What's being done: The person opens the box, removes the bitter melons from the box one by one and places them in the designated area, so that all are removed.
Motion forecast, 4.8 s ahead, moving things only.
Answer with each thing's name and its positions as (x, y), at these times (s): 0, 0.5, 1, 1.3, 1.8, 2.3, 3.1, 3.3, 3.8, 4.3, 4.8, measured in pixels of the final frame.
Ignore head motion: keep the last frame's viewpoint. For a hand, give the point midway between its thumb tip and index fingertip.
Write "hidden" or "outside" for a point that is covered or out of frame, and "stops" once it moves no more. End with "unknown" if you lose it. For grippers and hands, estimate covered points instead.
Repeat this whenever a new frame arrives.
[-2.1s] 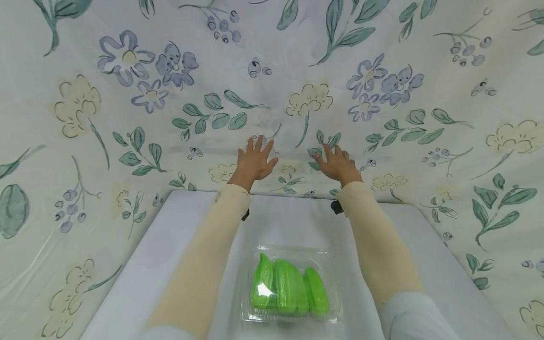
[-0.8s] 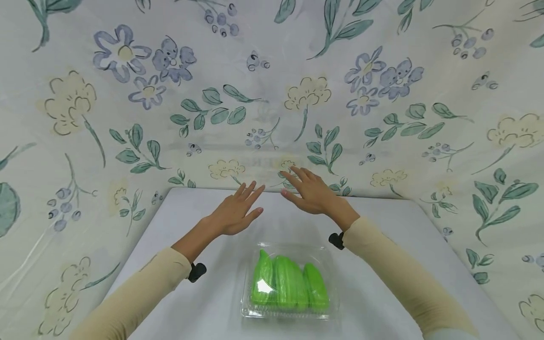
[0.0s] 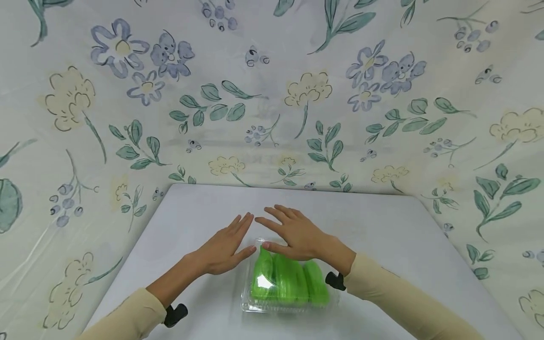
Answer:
left hand: (247, 232) (237, 256) (243, 277) (242, 282) (242, 285) (242, 284) (243, 284) (243, 284) (244, 284) (245, 284) (250, 277)
right hand: (254, 232) (247, 256) (246, 267) (244, 284) (239, 292) (238, 294) (238, 295) (239, 294) (240, 294) (240, 295) (245, 290)

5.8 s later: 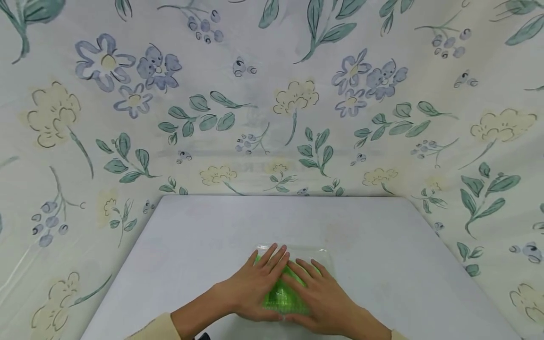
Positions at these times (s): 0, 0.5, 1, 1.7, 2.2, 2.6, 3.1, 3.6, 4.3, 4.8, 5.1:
right hand: (276, 296) (304, 290) (322, 291) (325, 298) (324, 301) (322, 301) (324, 299) (321, 300) (322, 302) (324, 296) (326, 293)

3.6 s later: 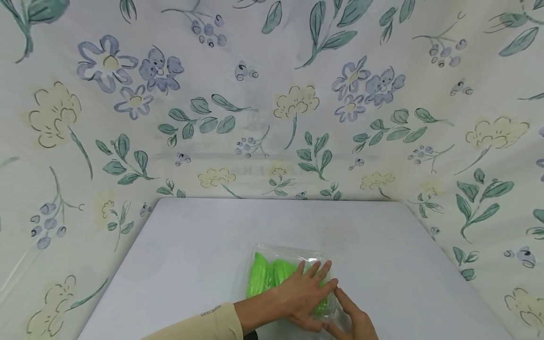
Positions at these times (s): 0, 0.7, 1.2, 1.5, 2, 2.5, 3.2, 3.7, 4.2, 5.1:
clear plastic clamshell box: (290, 284) (290, 284) (289, 284) (289, 283) (288, 281) (290, 282) (291, 280) (292, 277) (290, 273) (286, 272)
left hand: (327, 304) (327, 302) (328, 301) (322, 295) (259, 242) (228, 255) (240, 279) (246, 283) stops
right hand: (321, 303) (321, 305) (324, 299) (326, 297) (328, 292) (329, 279) (328, 262) (326, 255) (323, 249) (319, 254)

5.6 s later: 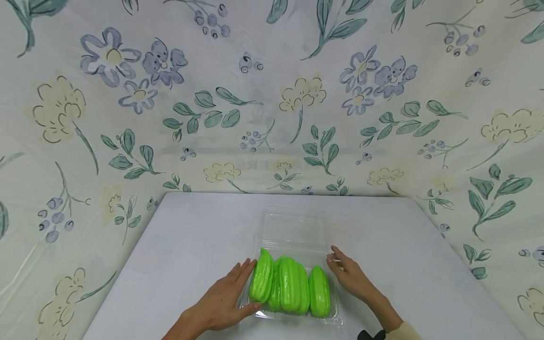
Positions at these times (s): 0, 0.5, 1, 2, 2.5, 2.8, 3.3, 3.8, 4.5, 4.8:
green bitter melon: (292, 285) (292, 285) (292, 285) (292, 285) (292, 285) (298, 282) (331, 264) (358, 262) (358, 272) (356, 272)
right hand: (324, 252) (329, 247) (316, 249) (278, 277) (279, 276) (286, 271) (321, 258) (349, 256) (347, 267) (347, 266)

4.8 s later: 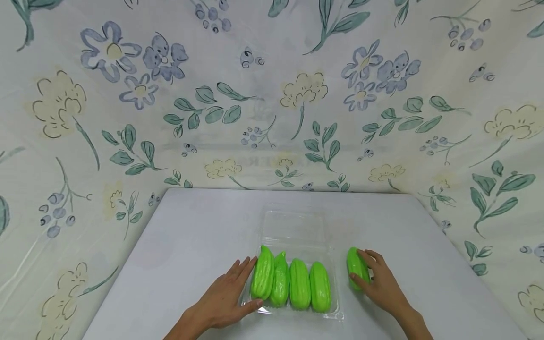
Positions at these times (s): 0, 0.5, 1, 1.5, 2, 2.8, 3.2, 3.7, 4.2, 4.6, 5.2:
green bitter melon with pointed tip: (263, 274) (263, 274) (263, 274) (263, 274) (263, 274) (263, 274) (264, 275) (265, 274) (270, 269) (290, 255) (342, 246)
right hand: (348, 263) (346, 258) (330, 256) (309, 262) (285, 267) (258, 272) (251, 273) (250, 273) (258, 268) (279, 256) (333, 245)

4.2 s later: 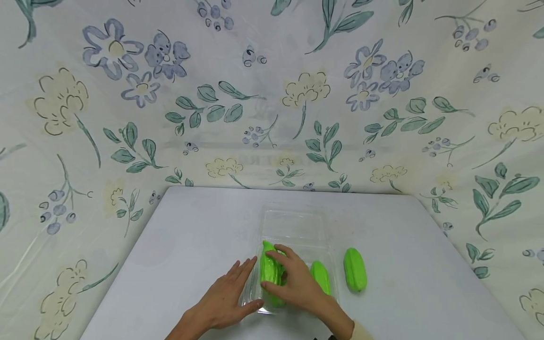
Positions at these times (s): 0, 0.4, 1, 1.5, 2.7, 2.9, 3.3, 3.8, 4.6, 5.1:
green bitter melon with pointed tip: (270, 269) (290, 255) (343, 246) (370, 254) (371, 265) stops
right hand: (258, 268) (279, 256) (334, 246) (360, 251) (360, 262) (361, 260) (356, 252) (328, 246) (282, 258) (264, 273)

